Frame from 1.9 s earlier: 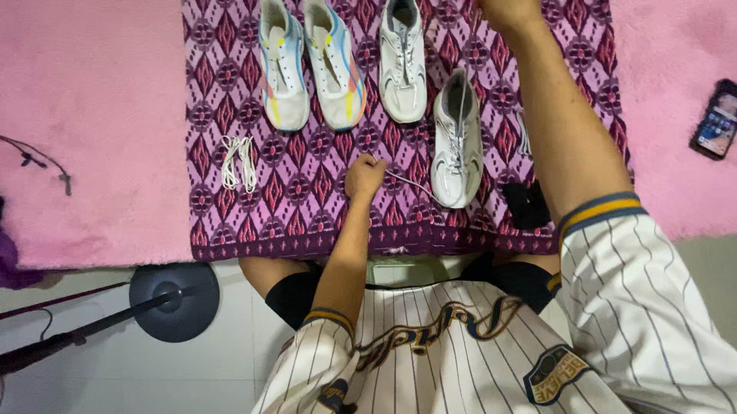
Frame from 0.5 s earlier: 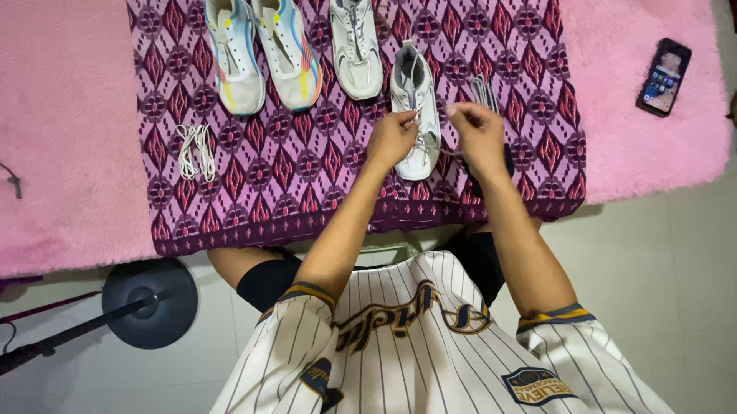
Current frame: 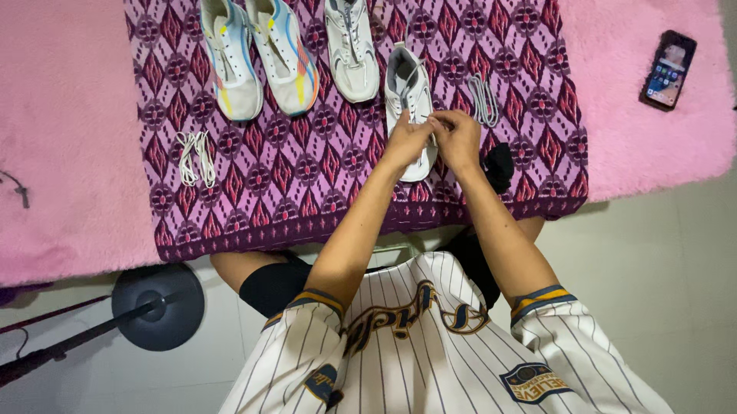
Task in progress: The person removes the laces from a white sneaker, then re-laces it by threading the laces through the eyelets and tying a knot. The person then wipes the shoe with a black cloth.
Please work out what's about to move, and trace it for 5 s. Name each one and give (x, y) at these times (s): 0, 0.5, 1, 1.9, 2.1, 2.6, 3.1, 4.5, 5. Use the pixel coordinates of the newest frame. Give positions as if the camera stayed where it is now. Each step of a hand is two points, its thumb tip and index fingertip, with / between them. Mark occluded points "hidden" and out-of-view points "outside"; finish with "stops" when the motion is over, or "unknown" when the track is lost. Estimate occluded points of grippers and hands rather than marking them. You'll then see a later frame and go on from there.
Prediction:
left hand: (429, 124)/(403, 113) (408, 125)/(417, 118) (408, 128)/(416, 110) (323, 39)/(327, 36) (271, 31)/(273, 31) unknown
right hand: (431, 121)/(433, 114) (431, 120)/(432, 117) (427, 119)/(429, 116) (436, 112)/(429, 121) (440, 112)/(426, 109) (413, 128)/(420, 112) outside unknown

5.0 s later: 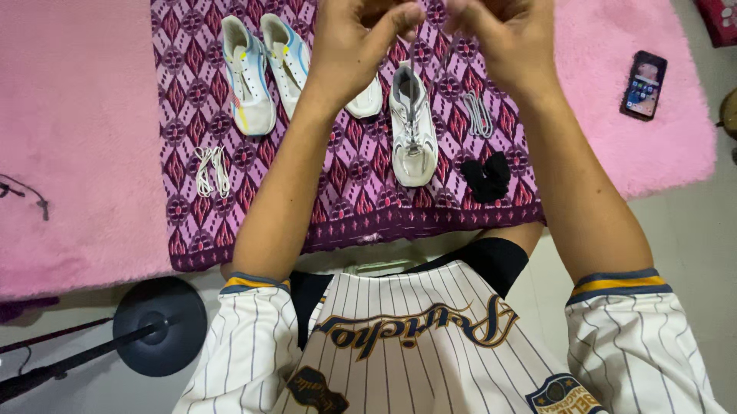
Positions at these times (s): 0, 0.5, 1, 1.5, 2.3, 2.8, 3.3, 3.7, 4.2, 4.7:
grey shoelace: (412, 122) (416, 121) (416, 123) (434, 126) (409, 131) (403, 129) (406, 125) (406, 127) (402, 124) (402, 121)
white sneaker with grey trim: (412, 125) (412, 125) (412, 125) (412, 125) (412, 125) (412, 125) (404, 114) stops
left hand: outside/(415, 2) outside (432, 32)/(434, 25) (447, 137)/(449, 120) (404, 158)/(411, 147) (385, 132)/(385, 126) (386, 117)/(390, 107) (394, 117)/(392, 115) (393, 116)/(394, 109) (393, 115)/(392, 109)
right hand: outside/(451, 6) (442, 10)/(438, 7) (448, 29)/(447, 27) (467, 134)/(469, 125) (420, 160)/(418, 155) (393, 140)/(392, 142) (414, 111)/(410, 103) (411, 117)/(406, 111) (409, 122)/(403, 114) (407, 125)/(404, 114)

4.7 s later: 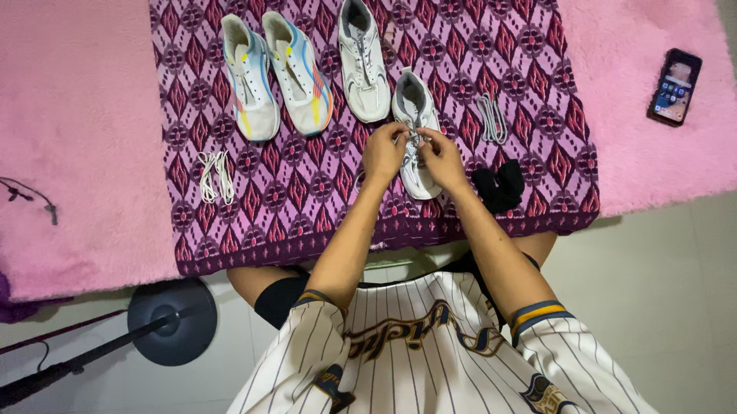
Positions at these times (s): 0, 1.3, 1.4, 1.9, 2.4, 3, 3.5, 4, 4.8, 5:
left hand: (406, 135)/(404, 128) (406, 132)/(404, 125) (407, 130)/(407, 117) (412, 130)/(415, 113) (414, 124)/(407, 117) (405, 122)/(403, 123) (398, 150)/(392, 120) (389, 152)/(394, 147) (399, 113)/(407, 104) (406, 102)/(420, 94)
right hand: (419, 144)/(416, 132) (422, 126)/(423, 122) (426, 124)/(426, 121) (435, 121)/(432, 121) (435, 121)/(433, 123) (639, 58)/(633, 63) (613, 65)/(610, 69) (662, 16)/(654, 19) (507, 21)/(494, 29) (477, 15)/(469, 21)

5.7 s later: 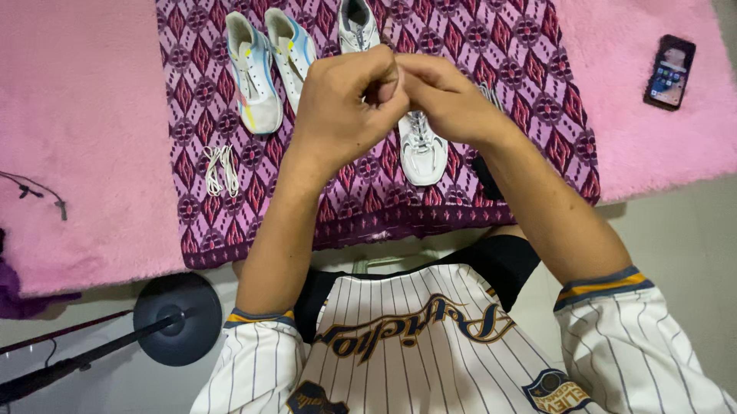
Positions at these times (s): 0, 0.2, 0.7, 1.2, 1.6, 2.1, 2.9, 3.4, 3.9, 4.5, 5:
left hand: (409, 83)/(382, 91) (410, 63)/(395, 64) (421, 108)/(414, 100) (420, 106)/(418, 103) (417, 109)/(420, 104) (417, 110)/(419, 107) (414, 113)/(414, 111) stops
right hand: (393, 78)/(381, 92) (431, 77)/(420, 84) (440, 113)/(441, 111) (437, 117)/(438, 113) (429, 116)/(430, 110) (430, 115)/(433, 110) (427, 114)/(429, 111) (431, 115)/(431, 115) (432, 115)/(433, 117) (430, 112)/(432, 112) (426, 112)/(428, 114)

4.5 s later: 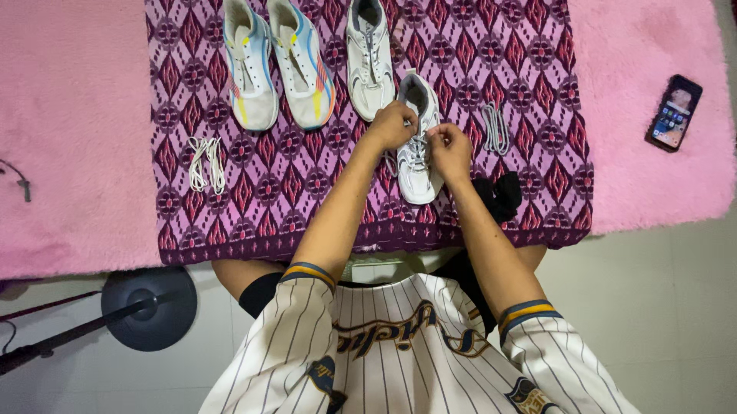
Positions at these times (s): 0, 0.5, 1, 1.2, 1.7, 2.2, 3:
left hand: (413, 129)/(413, 127) (413, 125)/(411, 123) (412, 128)/(407, 128) (414, 131)/(413, 130) (413, 146)/(424, 134) (418, 133)/(420, 128) (419, 136)/(420, 132)

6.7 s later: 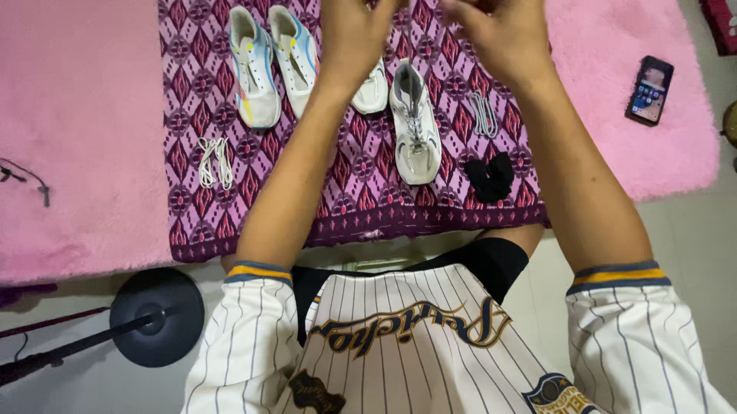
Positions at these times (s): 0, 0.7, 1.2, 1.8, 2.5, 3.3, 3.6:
grey shoelace: (413, 124) (420, 122) (422, 127) (420, 140) (419, 136) (421, 128) (421, 122)
left hand: outside (315, 46)/(314, 49) (300, 91)/(303, 90) (387, 174)/(391, 169) (385, 177)/(389, 171) (385, 161)/(391, 156) (394, 110)/(400, 106)
right hand: (450, 1)/(448, 0) (552, 37)/(554, 41) (558, 74)/(565, 76) (455, 167)/(456, 164) (452, 174)/(451, 169) (453, 153)/(453, 147) (445, 105)/(443, 102)

